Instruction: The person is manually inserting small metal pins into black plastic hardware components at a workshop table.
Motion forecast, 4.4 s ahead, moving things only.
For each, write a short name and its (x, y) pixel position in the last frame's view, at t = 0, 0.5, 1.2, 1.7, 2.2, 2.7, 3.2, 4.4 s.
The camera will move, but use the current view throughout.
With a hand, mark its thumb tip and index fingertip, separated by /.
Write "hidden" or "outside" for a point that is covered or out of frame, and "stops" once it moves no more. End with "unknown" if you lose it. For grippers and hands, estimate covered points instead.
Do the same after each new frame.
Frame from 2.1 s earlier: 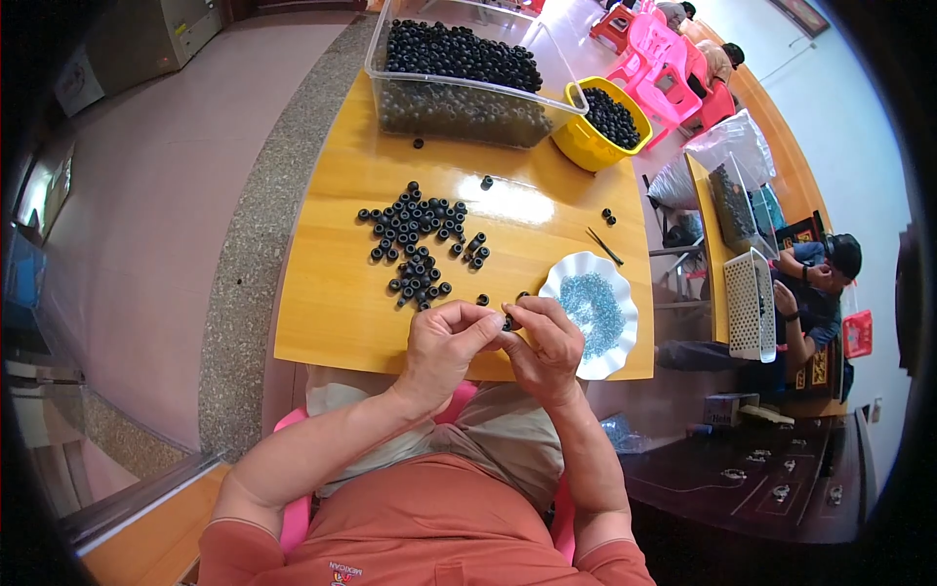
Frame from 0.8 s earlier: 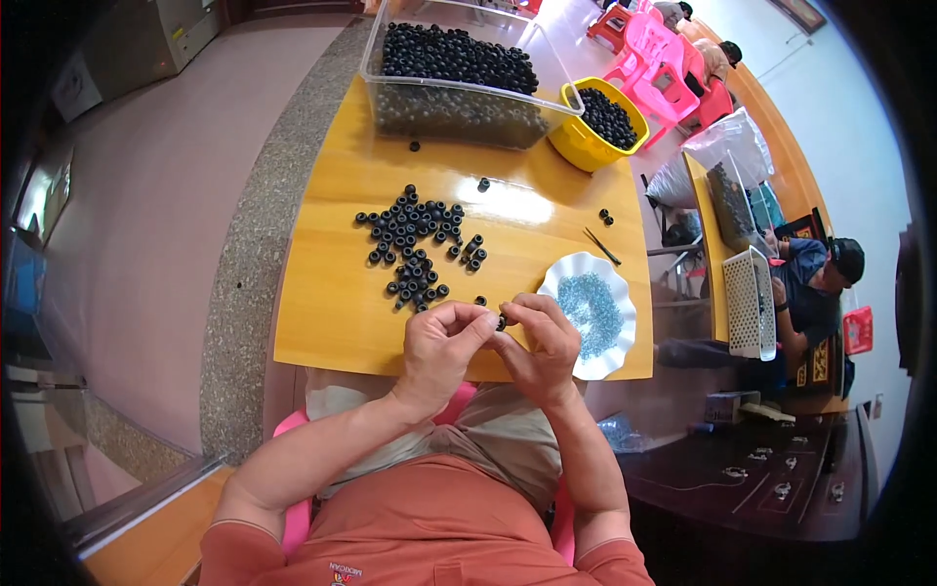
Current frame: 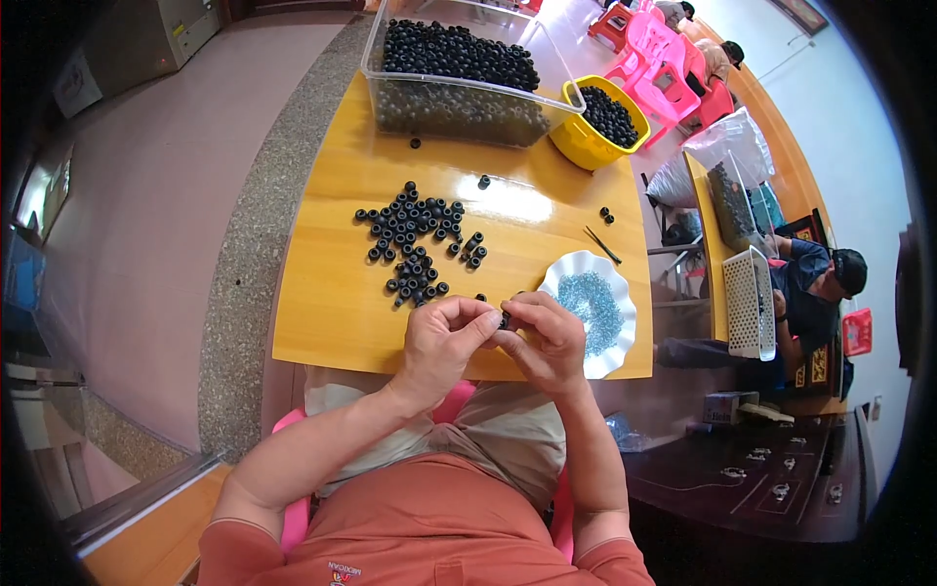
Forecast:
right hand: (496, 336)/(508, 308) (495, 333)/(507, 312) (509, 322)/(504, 318) (514, 319)/(512, 312) (513, 318)/(510, 311) (515, 323)/(515, 313) (493, 329)/(511, 306) (492, 325)/(510, 306)

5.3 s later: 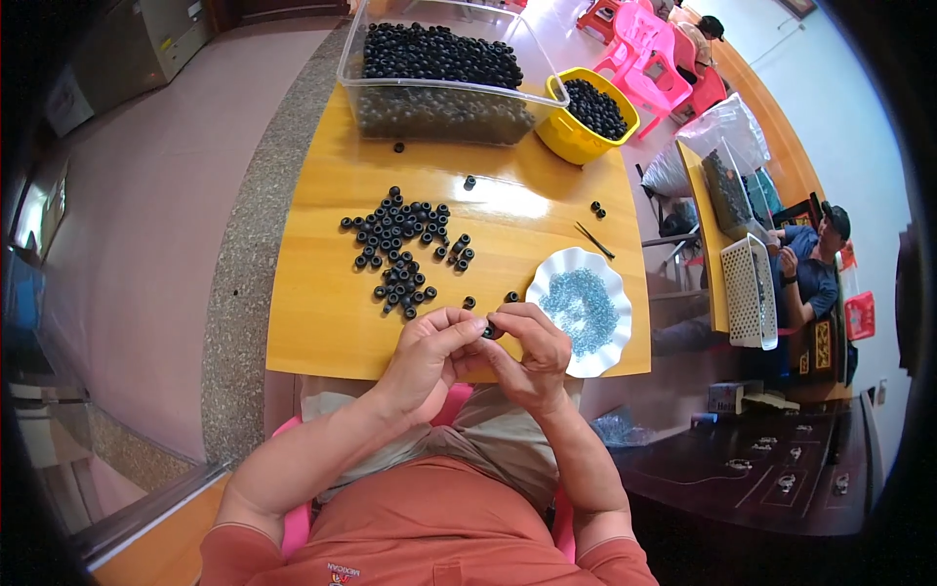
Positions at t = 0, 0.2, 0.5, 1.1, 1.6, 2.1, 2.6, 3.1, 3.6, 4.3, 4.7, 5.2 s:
left hand: (475, 322)/(477, 324) (473, 320)/(475, 324) (472, 321)/(475, 324) (472, 323)/(476, 327) (475, 326)/(480, 325) (482, 337)/(487, 331) (486, 338)/(492, 332) (486, 342)/(482, 333) (488, 341)/(484, 330) (487, 346)/(483, 338) (495, 348)/(494, 341) (498, 349)/(494, 352)
right hand: (479, 340)/(495, 317) (475, 342)/(491, 314) (474, 343)/(492, 316) (474, 346)/(493, 320) (479, 348)/(492, 320) (491, 351)/(503, 334) (494, 344)/(500, 325) (496, 342)/(501, 331) (495, 340)/(500, 326) (490, 349)/(496, 345) (496, 352)/(501, 345) (498, 352)/(503, 346)

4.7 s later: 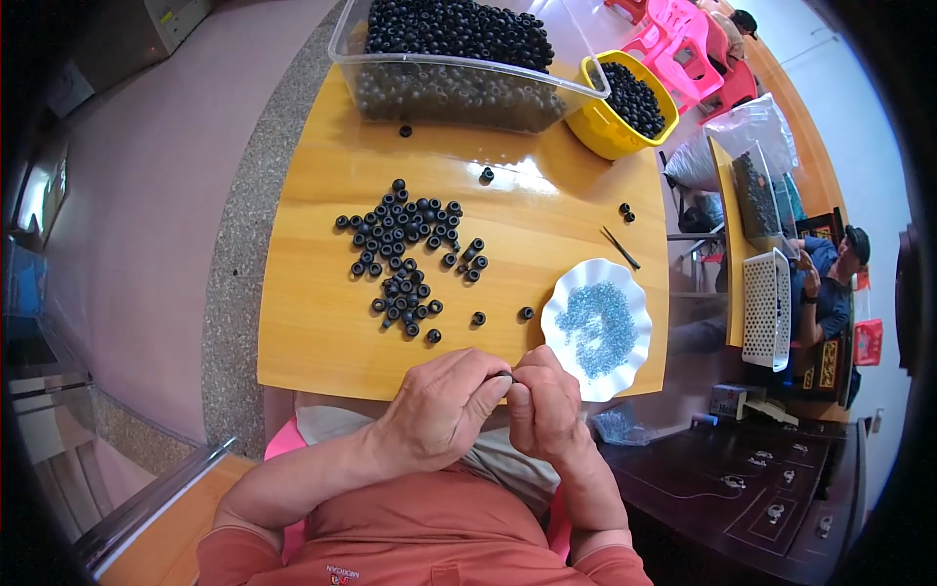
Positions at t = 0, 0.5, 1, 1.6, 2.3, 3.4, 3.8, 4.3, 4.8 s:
small black plastic cap: (511, 377) (510, 376) (508, 374) (515, 379) (512, 377) (506, 358) (508, 361) (524, 384) (511, 352)
left hand: (504, 383)/(503, 375) (506, 385)/(502, 384) (502, 378)/(502, 388) (507, 377)/(500, 373) (505, 382)/(499, 376) (496, 360)/(504, 365) (498, 366)/(504, 354) (516, 386)/(511, 380) (506, 352)/(504, 347)
right hand: (504, 383)/(511, 377) (506, 382)/(513, 377) (504, 378)/(510, 371) (505, 376)/(518, 371) (504, 383)/(511, 384) (500, 369)/(512, 351) (508, 369)/(514, 343) (516, 388)/(530, 392) (511, 360)/(515, 348)

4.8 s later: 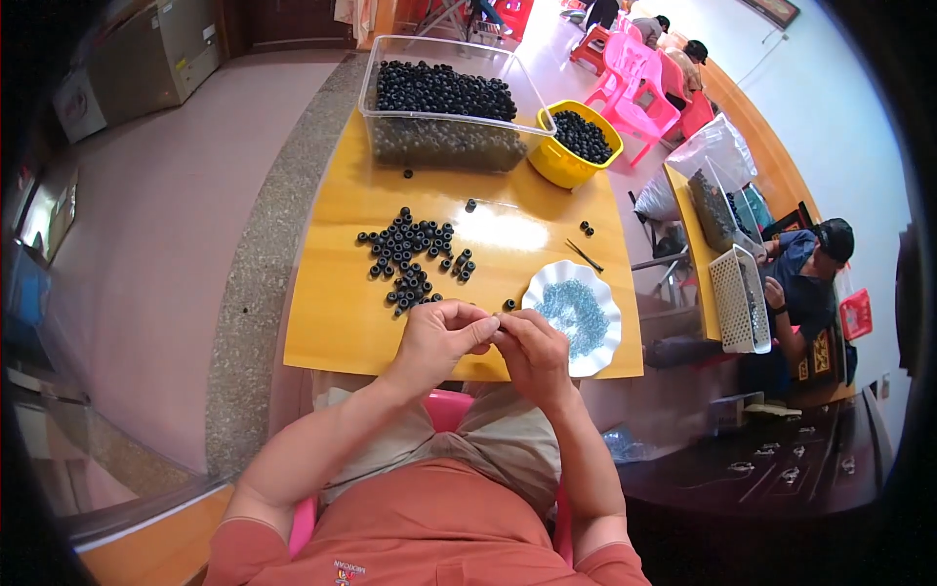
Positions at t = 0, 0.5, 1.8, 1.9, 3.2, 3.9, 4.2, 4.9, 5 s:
small black plastic cap: (498, 324) hidden (463, 268) (462, 267) (450, 327) (453, 333) (462, 338) (482, 350) (484, 353)
left hand: (494, 322)/(493, 322) (485, 315)/(478, 307) (458, 277)/(452, 274) (457, 274)/(452, 272) (438, 318)/(447, 322) (446, 323)/(450, 328) unknown
right hand: (499, 333)/(501, 317) (522, 338)/(529, 324) (499, 344)/(494, 330) (499, 345)/(494, 331) (513, 308)/(508, 294) (537, 281)/(538, 276) (570, 304)/(570, 298) (554, 324)/(557, 317) (527, 342)/(531, 335)

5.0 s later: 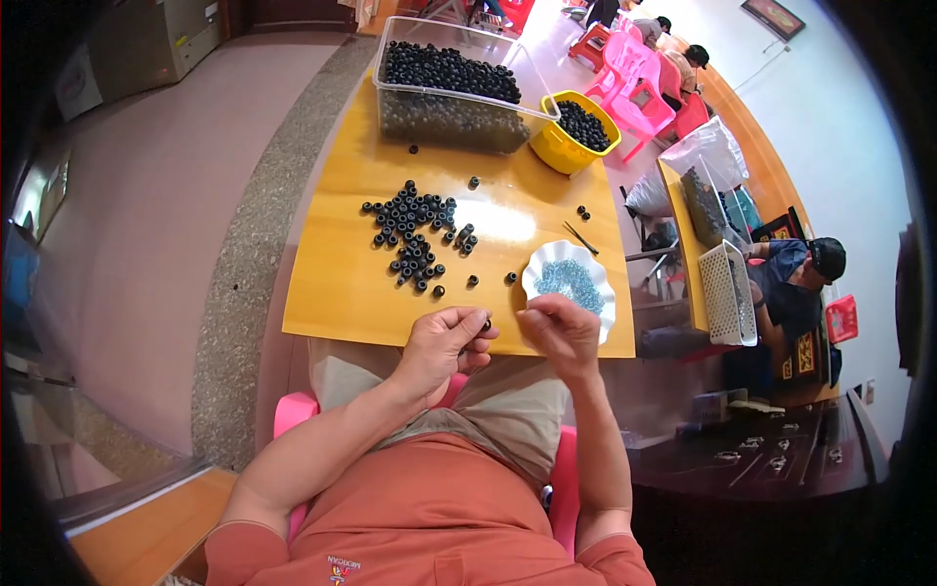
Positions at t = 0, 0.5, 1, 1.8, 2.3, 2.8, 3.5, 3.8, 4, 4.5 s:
right hand: (529, 316)/(532, 309) (496, 333)/(500, 328) (499, 334)/(498, 331) (495, 337)/(497, 334) (498, 341)/(502, 329) (466, 362)/(464, 347) (480, 370)/(470, 355) (480, 373)/(470, 357) (482, 369)/(485, 352) (522, 344)/(514, 336)

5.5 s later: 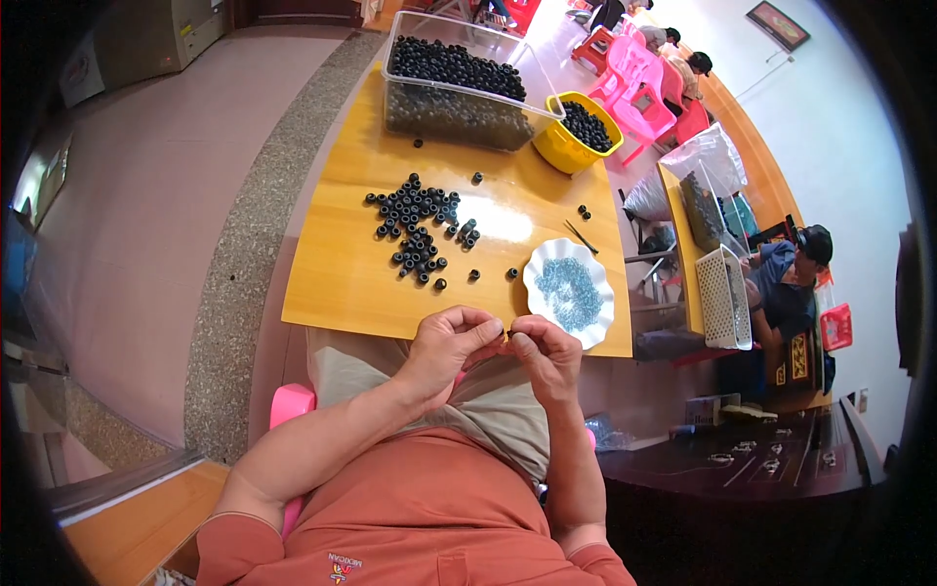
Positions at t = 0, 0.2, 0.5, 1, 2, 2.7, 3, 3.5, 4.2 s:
right hand: (516, 335)/(514, 330) (515, 337)/(513, 330) (516, 342)/(514, 335) (513, 344)/(512, 341) (522, 338)/(510, 336) (509, 342)/(510, 329) (498, 346)/(513, 324) (506, 343)/(522, 325) (508, 344)/(521, 326)

